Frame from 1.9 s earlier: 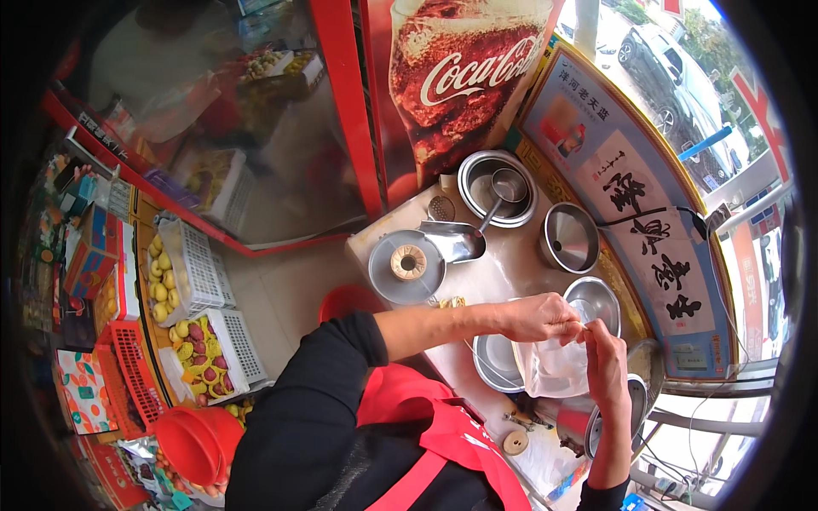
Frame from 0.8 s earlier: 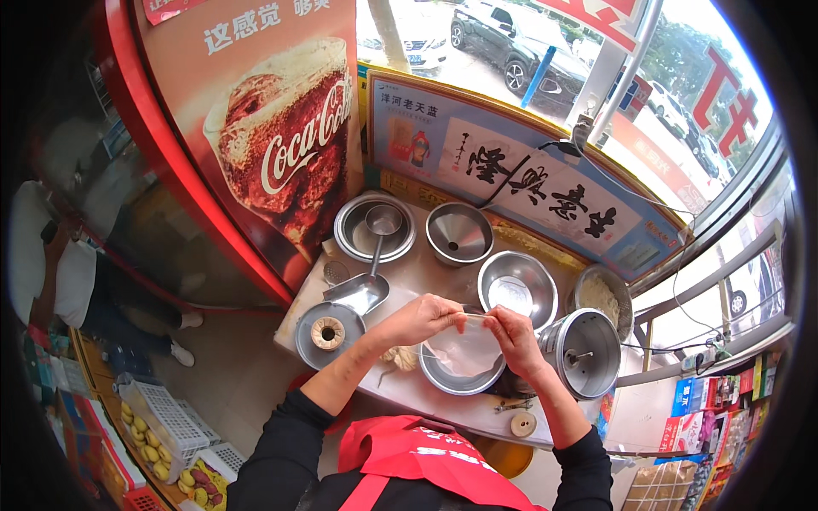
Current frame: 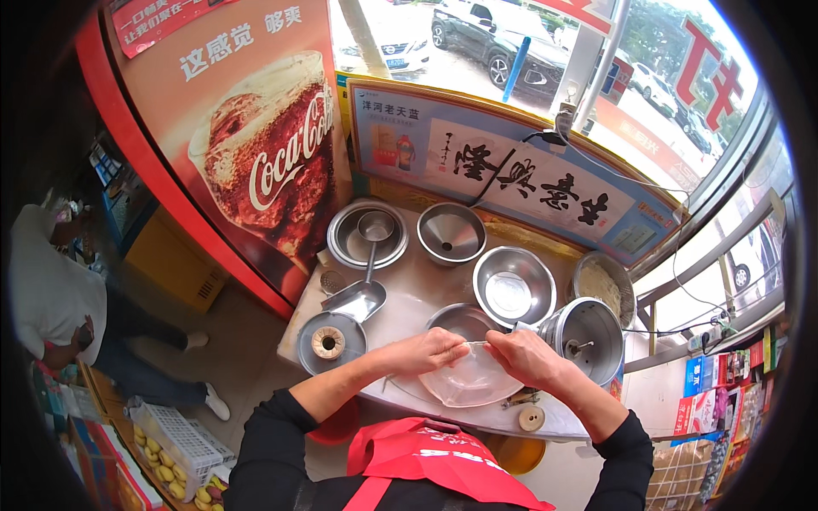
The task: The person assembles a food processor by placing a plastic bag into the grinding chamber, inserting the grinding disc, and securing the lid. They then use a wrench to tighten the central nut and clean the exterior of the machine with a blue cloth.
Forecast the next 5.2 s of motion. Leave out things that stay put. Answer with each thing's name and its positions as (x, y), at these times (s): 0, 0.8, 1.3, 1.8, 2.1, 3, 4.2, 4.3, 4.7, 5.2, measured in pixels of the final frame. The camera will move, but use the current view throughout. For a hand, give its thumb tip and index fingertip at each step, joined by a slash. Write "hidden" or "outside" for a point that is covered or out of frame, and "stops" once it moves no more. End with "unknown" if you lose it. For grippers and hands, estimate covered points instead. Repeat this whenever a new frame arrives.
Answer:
white mesh filter bag with ring rim: (469, 374) (487, 296) (501, 361) (497, 397) (507, 404) (522, 382) (496, 370) (503, 372) (515, 397) (510, 378)
left hand: (471, 350)/(451, 361) (435, 275)/(442, 287) (487, 328)/(480, 341) (482, 378)/(466, 378) (505, 374)/(483, 377) (526, 339)/(509, 353) (514, 338)/(495, 341) (525, 343)/(508, 345) (517, 367)/(494, 370) (519, 347)/(496, 352)
right hand: (485, 350)/(501, 349) (552, 308)/(536, 309) (529, 334)/(530, 341) (516, 385)/(526, 388) (519, 381)/(529, 386) (548, 355)/(550, 358) (533, 354)/(535, 337) (524, 352)/(523, 340) (532, 366)/(536, 367) (532, 351)/(532, 355)

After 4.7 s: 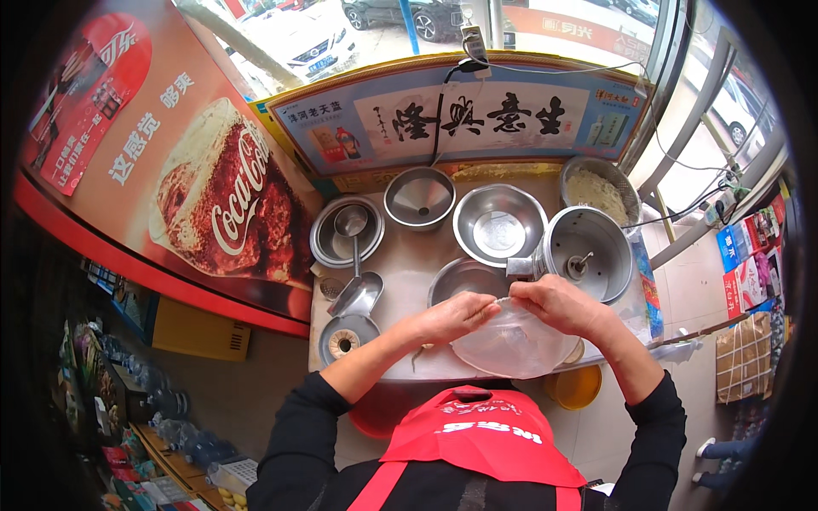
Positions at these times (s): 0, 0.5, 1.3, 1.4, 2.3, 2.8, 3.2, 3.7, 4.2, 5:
white mesh filter bag with ring rim: (511, 341) (500, 323) (514, 273) (512, 276) (498, 310) (509, 297) (501, 275) (502, 301) (504, 314) (508, 300)
left hand: (501, 309)/(483, 320) (495, 288)/(477, 300) (478, 242)/(478, 211) (486, 241)/(480, 216) (493, 264)/(492, 268) (495, 246)/(498, 258) (479, 225)/(482, 235) (478, 240)/(479, 246) (489, 255)/(483, 264) (486, 245)/(489, 257)
right hand: (517, 304)/(523, 303) (511, 288)/(516, 291) (550, 267)/(541, 277) (553, 268)/(543, 279) (518, 279)/(517, 274) (526, 257)/(532, 258) (555, 264)/(545, 269) (529, 271)/(525, 251) (535, 288)/(527, 273) (527, 259)/(521, 254)

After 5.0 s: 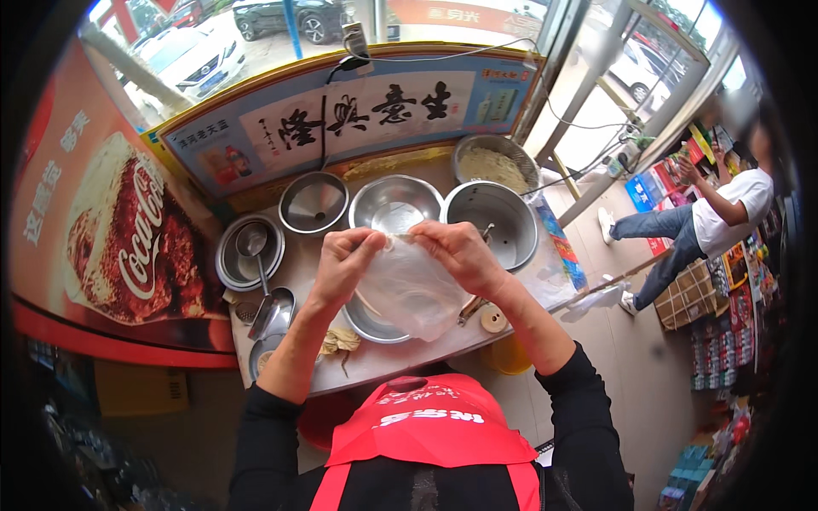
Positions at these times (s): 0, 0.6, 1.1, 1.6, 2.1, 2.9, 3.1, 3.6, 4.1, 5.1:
white mesh filter bag with ring rim: (412, 286) (390, 231) (405, 275) (403, 294) (380, 275) (383, 291) (390, 296) (391, 293) (325, 231) (338, 265)
left hand: (378, 237)/(384, 248) (275, 212)/(290, 207) (367, 257)/(373, 258) (395, 275)/(390, 278) (371, 259)/(375, 252) (375, 258)/(378, 261) (379, 262)/(382, 263) (383, 257)/(390, 265) (312, 214)/(325, 214) (317, 260)/(315, 248)
right hand: (421, 242)/(415, 239) (421, 233)/(407, 236) (414, 252)/(416, 253) (424, 275)/(417, 269) (428, 249)/(402, 238) (443, 267)/(403, 245) (449, 270)/(408, 249) (432, 259)/(399, 241) (433, 225)/(424, 217) (366, 305)/(362, 286)

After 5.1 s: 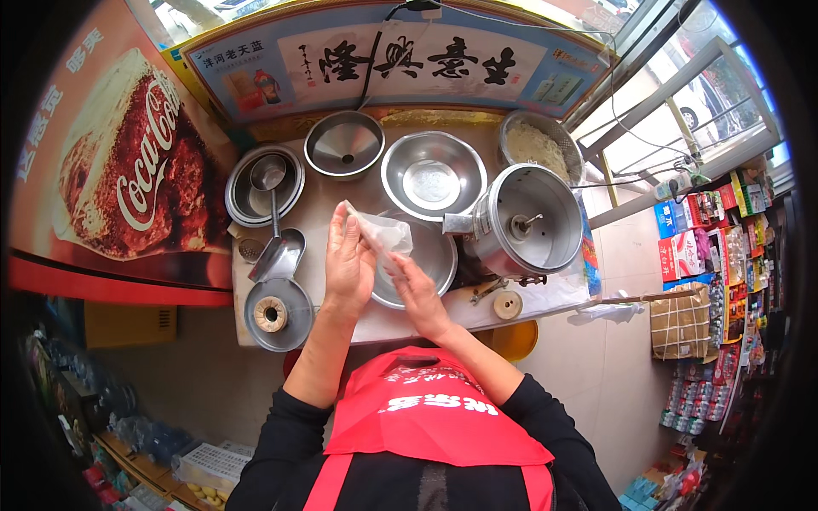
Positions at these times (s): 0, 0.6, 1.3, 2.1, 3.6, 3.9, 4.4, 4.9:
white mesh filter bag with ring rim: (381, 236) (391, 266) (425, 298) (336, 285) (390, 291) stops
shiny steel mixing bowl: (433, 176) (433, 176) (433, 176) (433, 176) (420, 152) (349, 142) stops
left hand: (347, 217)/(345, 200) (359, 284)/(375, 275) (383, 298)/(398, 297) (315, 309)/(310, 304) (392, 193)/(384, 188) (342, 181)/(333, 179) (399, 203)/(391, 205) (424, 196)/(424, 199)
right hand: (392, 276)/(391, 253) (441, 267)/(434, 253) (465, 294)/(458, 288) (536, 225)/(527, 216) (513, 227)/(510, 233) (512, 228)/(509, 234) (511, 233)/(509, 239) (511, 234)/(509, 241)

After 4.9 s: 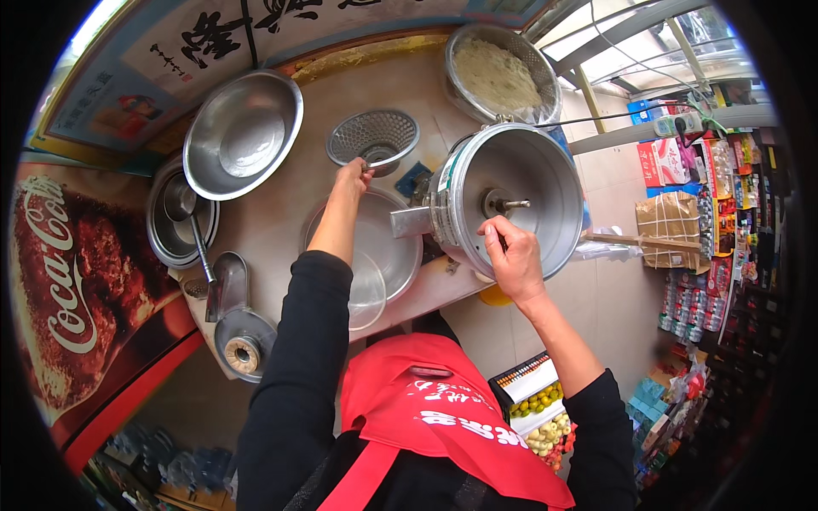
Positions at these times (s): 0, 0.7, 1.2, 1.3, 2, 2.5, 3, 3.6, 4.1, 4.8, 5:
perforated metal strainer basket: (372, 141) (329, 213) (341, 244) (348, 244) (358, 240) (359, 236) (348, 238) (347, 230) (336, 244) (288, 256) (369, 161)
left hand: (364, 160)/(366, 164) (321, 253)/(321, 245) (331, 274)/(330, 269) (337, 272)/(333, 263) (342, 255)/(317, 239) (339, 251)/(321, 233) (329, 256)/(316, 237) (324, 249)/(309, 230) (318, 277)/(327, 271) (336, 291)/(355, 260) (358, 242)/(384, 220)
right hand: (487, 230)/(485, 235) (490, 218)/(487, 226) (487, 217)/(485, 223) (486, 219)/(484, 225) (482, 224)/(481, 228) (477, 225)/(480, 229) (475, 225)/(477, 228) (471, 224)/(474, 229) (469, 223)/(473, 226) (510, 214)/(496, 221) (564, 208)/(536, 209)

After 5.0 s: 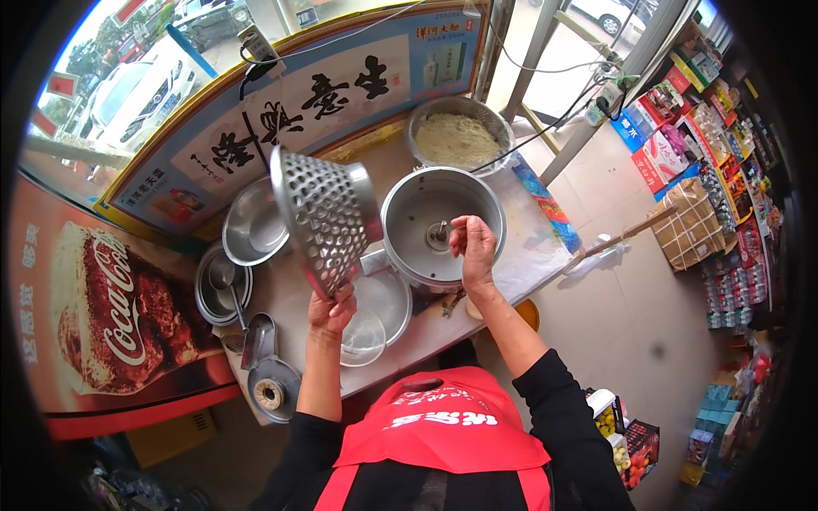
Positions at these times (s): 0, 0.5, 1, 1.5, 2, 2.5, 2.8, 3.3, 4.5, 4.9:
white mesh filter bag with ring rim: (358, 339) (358, 339) (358, 339) (358, 339) (354, 338) (351, 332) (333, 320) (327, 304) (308, 299) (282, 289)
perforated metal strainer basket: (323, 217) (441, 207) (442, 224) stops
left hand: (327, 272)/(344, 256) (401, 240)/(396, 229) (384, 213)/(381, 208) (409, 257)/(405, 239) (331, 348)/(326, 358) (336, 348)/(335, 344) (313, 341)/(313, 337) (323, 330)/(325, 325) (267, 315)/(272, 310) (243, 317)/(248, 309)
right hand: (472, 215)/(453, 225) (508, 214)/(504, 201) (482, 276)/(493, 279) (512, 288)/(506, 298) (492, 292)/(490, 300) (487, 298)/(484, 306) (471, 302)/(470, 310) (461, 305)/(461, 314) (443, 321)/(446, 327) (412, 323)/(415, 330)

